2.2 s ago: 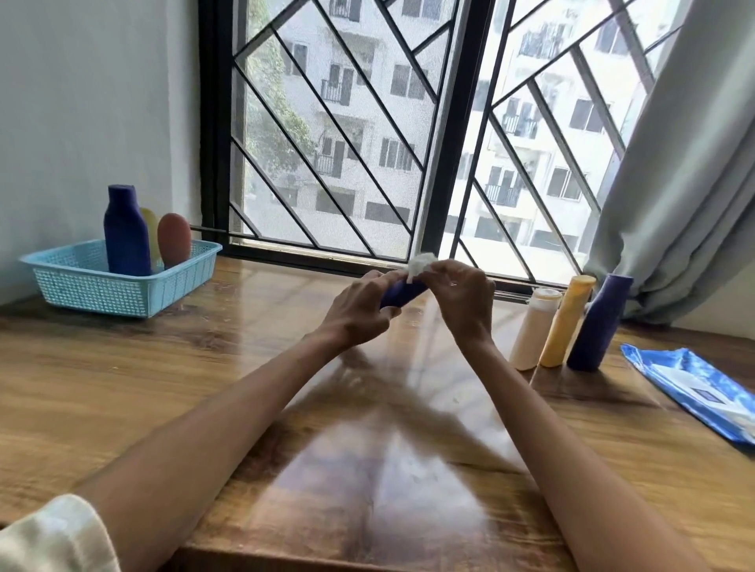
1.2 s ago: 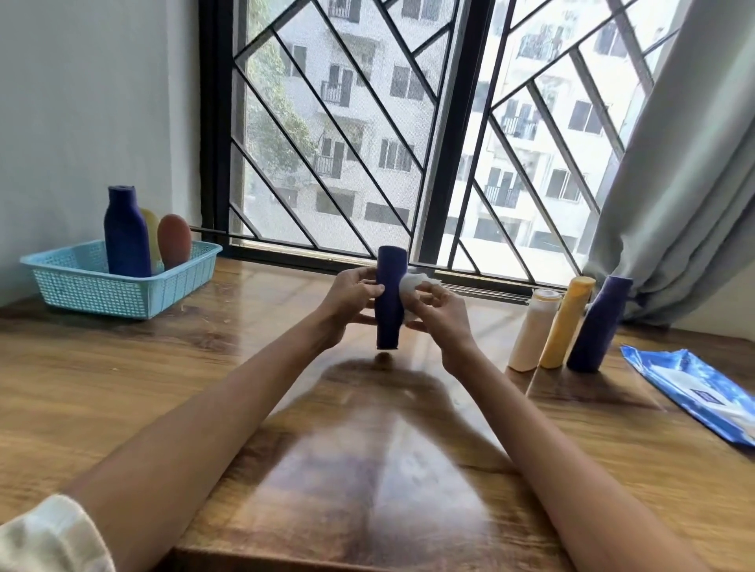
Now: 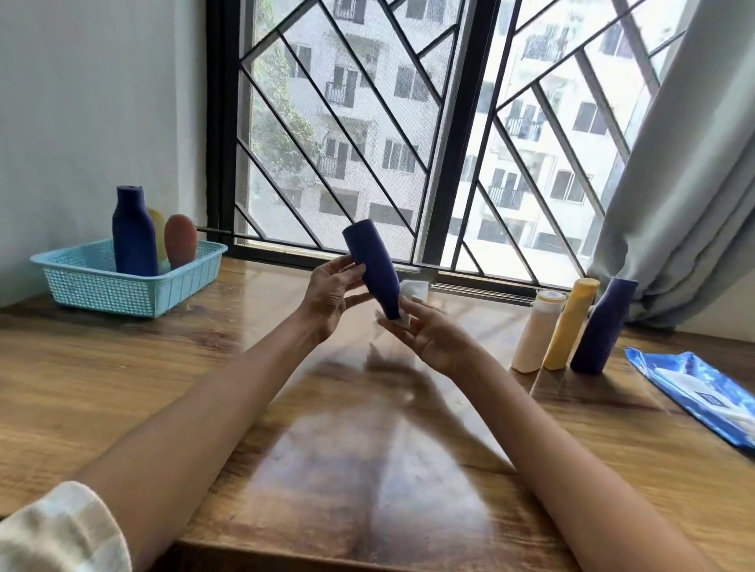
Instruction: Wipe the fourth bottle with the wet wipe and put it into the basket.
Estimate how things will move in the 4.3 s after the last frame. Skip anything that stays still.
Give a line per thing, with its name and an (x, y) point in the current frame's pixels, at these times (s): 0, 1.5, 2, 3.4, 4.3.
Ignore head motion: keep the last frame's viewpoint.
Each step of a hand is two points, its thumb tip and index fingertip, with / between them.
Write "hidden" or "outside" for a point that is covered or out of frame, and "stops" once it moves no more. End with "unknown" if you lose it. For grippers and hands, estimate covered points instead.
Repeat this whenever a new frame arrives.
small dark blue bottle: (374, 267) (405, 301) (373, 270) (378, 283) (404, 300)
white wet wipe: (410, 297) (430, 277) (404, 303) (396, 279) (430, 260)
left hand: (367, 270)/(369, 260) (399, 286)/(403, 283) (366, 265)/(363, 256) (377, 264)/(378, 265) (408, 276)/(419, 287)
right hand: (396, 299)/(390, 298) (418, 286)/(413, 284) (397, 300)/(388, 308) (400, 293)/(394, 303) (420, 271)/(409, 266)

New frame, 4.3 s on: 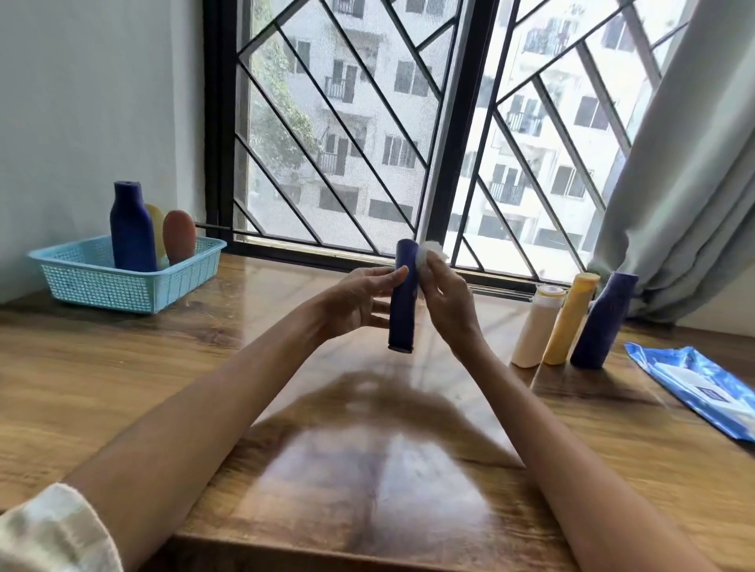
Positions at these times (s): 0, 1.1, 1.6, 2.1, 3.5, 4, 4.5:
small dark blue bottle: (403, 295) (397, 295) (385, 281) (388, 272) (358, 274) (358, 280) (344, 254)
white wet wipe: (429, 255) (423, 260) (398, 319) (396, 333) (399, 327) (398, 359) (401, 360)
left hand: (407, 271)/(418, 282) (398, 283)/(405, 274) (383, 270)/(386, 263) (388, 265)/(389, 251) (352, 263)/(357, 255) (353, 269)/(355, 258) (337, 242)/(336, 228)
right hand: (420, 266)/(408, 261) (409, 281)/(392, 279) (399, 291)/(383, 305) (403, 285)/(395, 322) (391, 320)/(390, 326) (394, 345)/(407, 348) (349, 258)/(350, 248)

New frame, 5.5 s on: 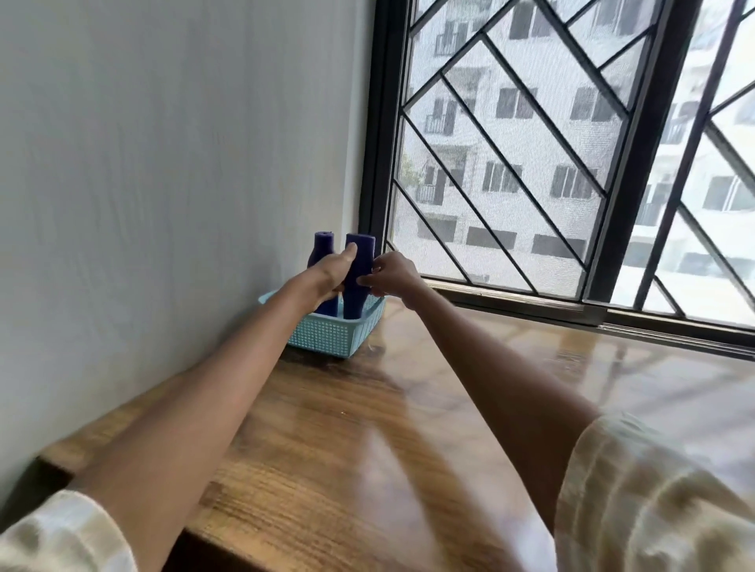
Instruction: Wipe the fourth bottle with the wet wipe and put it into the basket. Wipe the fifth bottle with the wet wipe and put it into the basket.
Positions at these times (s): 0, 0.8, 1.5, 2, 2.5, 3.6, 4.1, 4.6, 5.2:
small dark blue bottle: (356, 276) (350, 255) (364, 255) (356, 281) (356, 282) (364, 281) stops
white wet wipe: hidden hidden hidden hidden hidden (633, 439) (720, 454) (705, 447) (724, 341)
pale pink bottle: outside outside outside outside outside outside outside outside (666, 349)
left hand: (354, 243)/(368, 270) (308, 217)/(319, 238) (357, 274)/(356, 269) (348, 254)/(352, 277) (349, 247)/(356, 269) (697, 363)/(699, 350) outside outside (669, 309)/(658, 329)
right hand: (362, 283)/(367, 280) (363, 268)/(362, 248) (362, 249)/(375, 238) (353, 279)/(368, 262) (352, 280)/(371, 267) (669, 455)/(647, 431) (704, 410)/(692, 371) (678, 409)/(677, 406) (721, 336)/(724, 336)

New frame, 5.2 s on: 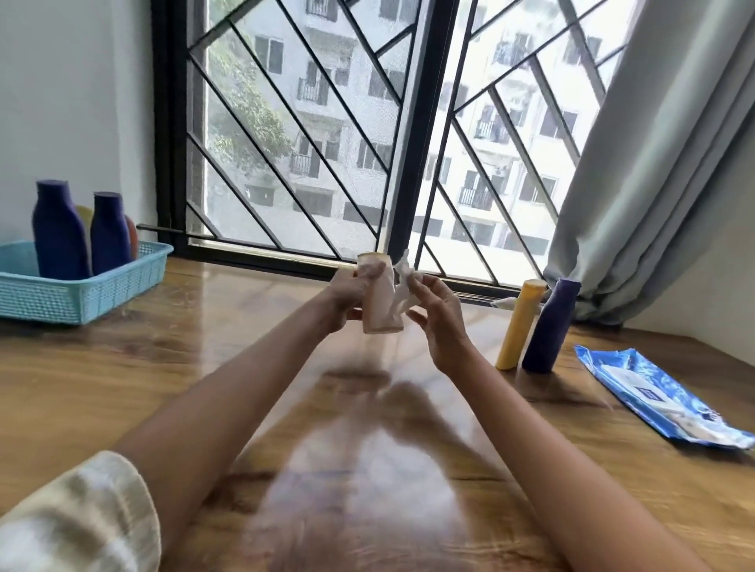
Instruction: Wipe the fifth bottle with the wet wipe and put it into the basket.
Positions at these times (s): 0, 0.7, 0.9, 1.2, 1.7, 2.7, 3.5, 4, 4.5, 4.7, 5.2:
white wet wipe: (403, 283) (373, 276) (368, 279) (365, 273) (358, 277) (343, 295) (371, 286) (343, 312) (344, 307) (349, 295) (374, 287)
pale pink bottle: (380, 294) (362, 289) (357, 294) (364, 304) (352, 294) (339, 284) (347, 296) (337, 289) (330, 289) (337, 291) (337, 279)
left hand: (386, 262)/(387, 280) (362, 275)/(367, 270) (356, 280)/(363, 275) (373, 288)/(377, 282) (358, 280)/(364, 278) (340, 272)/(345, 267) (354, 280)/(360, 278) (337, 272)/(345, 270) (333, 272)/(325, 272) (345, 268)/(325, 273) (337, 272)/(350, 271)
right hand: (405, 280)/(407, 280) (370, 270)/(375, 268) (368, 280)/(373, 280) (369, 279)/(371, 274) (363, 288)/(360, 278) (347, 299)/(344, 287) (369, 292)/(369, 287) (350, 301)/(343, 295) (320, 308)/(330, 290) (329, 310)/(349, 283) (370, 286)/(362, 281)

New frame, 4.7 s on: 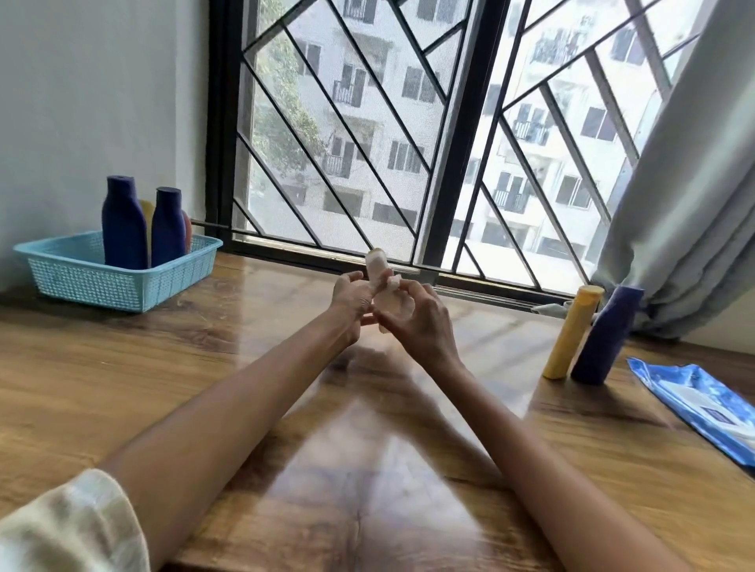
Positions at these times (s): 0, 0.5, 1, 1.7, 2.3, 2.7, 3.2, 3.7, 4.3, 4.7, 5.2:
white wet wipe: (394, 295) (421, 287) (381, 290) (410, 252) (402, 271) (411, 271) (426, 289) (437, 288) (434, 270) (427, 286) (428, 328)
pale pink bottle: (383, 290) (387, 278) (368, 272) (407, 291) (398, 291) (398, 290) (392, 298) (410, 301) (419, 296) (411, 301) (377, 286)
left hand: (391, 267)/(369, 272) (388, 271)/(396, 271) (380, 266)/(378, 267) (412, 289)/(423, 286) (415, 289)/(398, 277) (427, 286)/(390, 273) (417, 302)/(389, 274) (436, 296)/(407, 279) (416, 290)/(408, 286) (406, 292)/(399, 285) (377, 279)/(360, 275)
right hand: (374, 309)/(394, 283) (418, 286)/(409, 281) (394, 294)/(383, 285) (406, 279)/(407, 256) (415, 285)/(400, 266) (414, 277)/(414, 267) (411, 286)/(429, 286) (436, 280)/(437, 279) (433, 269)/(427, 277) (425, 286)/(425, 282) (417, 300)/(418, 303)

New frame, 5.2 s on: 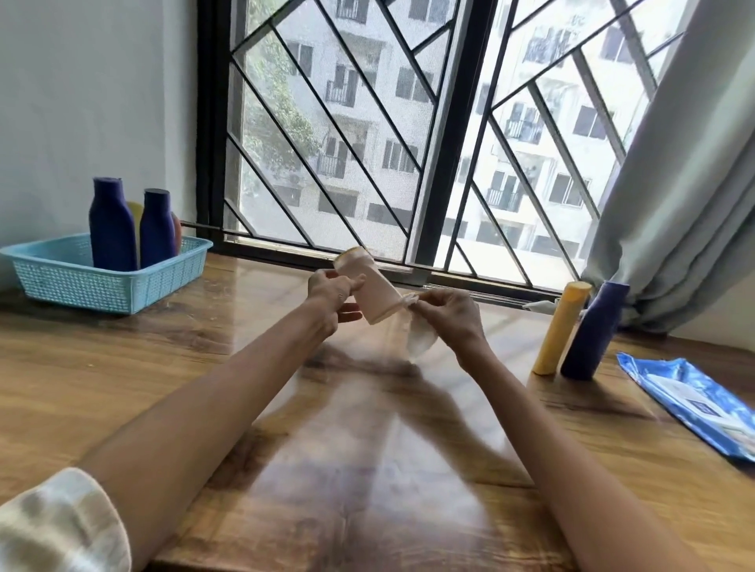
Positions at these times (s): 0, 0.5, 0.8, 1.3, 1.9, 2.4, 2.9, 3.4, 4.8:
white wet wipe: (419, 327) (415, 301) (399, 312) (384, 283) (399, 289) (390, 322) (390, 278) (411, 314) (404, 327)
pale pink bottle: (368, 285) (398, 279) (392, 281) (368, 289) (367, 281) (384, 272) (372, 285) (398, 288) (391, 281)
left hand: (368, 278)/(351, 275) (398, 259)/(393, 268) (398, 269)/(400, 266) (375, 267)/(362, 272) (374, 259)/(354, 257) (387, 260)/(351, 250) (385, 259)/(362, 257) (397, 279)/(383, 257) (401, 274)/(377, 242)
right hand: (407, 299)/(409, 302) (416, 283)/(401, 280) (405, 293)/(391, 285) (386, 296)/(379, 280) (396, 294)/(384, 293) (413, 284)/(391, 297) (391, 295)/(395, 268) (408, 295)/(399, 288) (397, 302)/(397, 307)

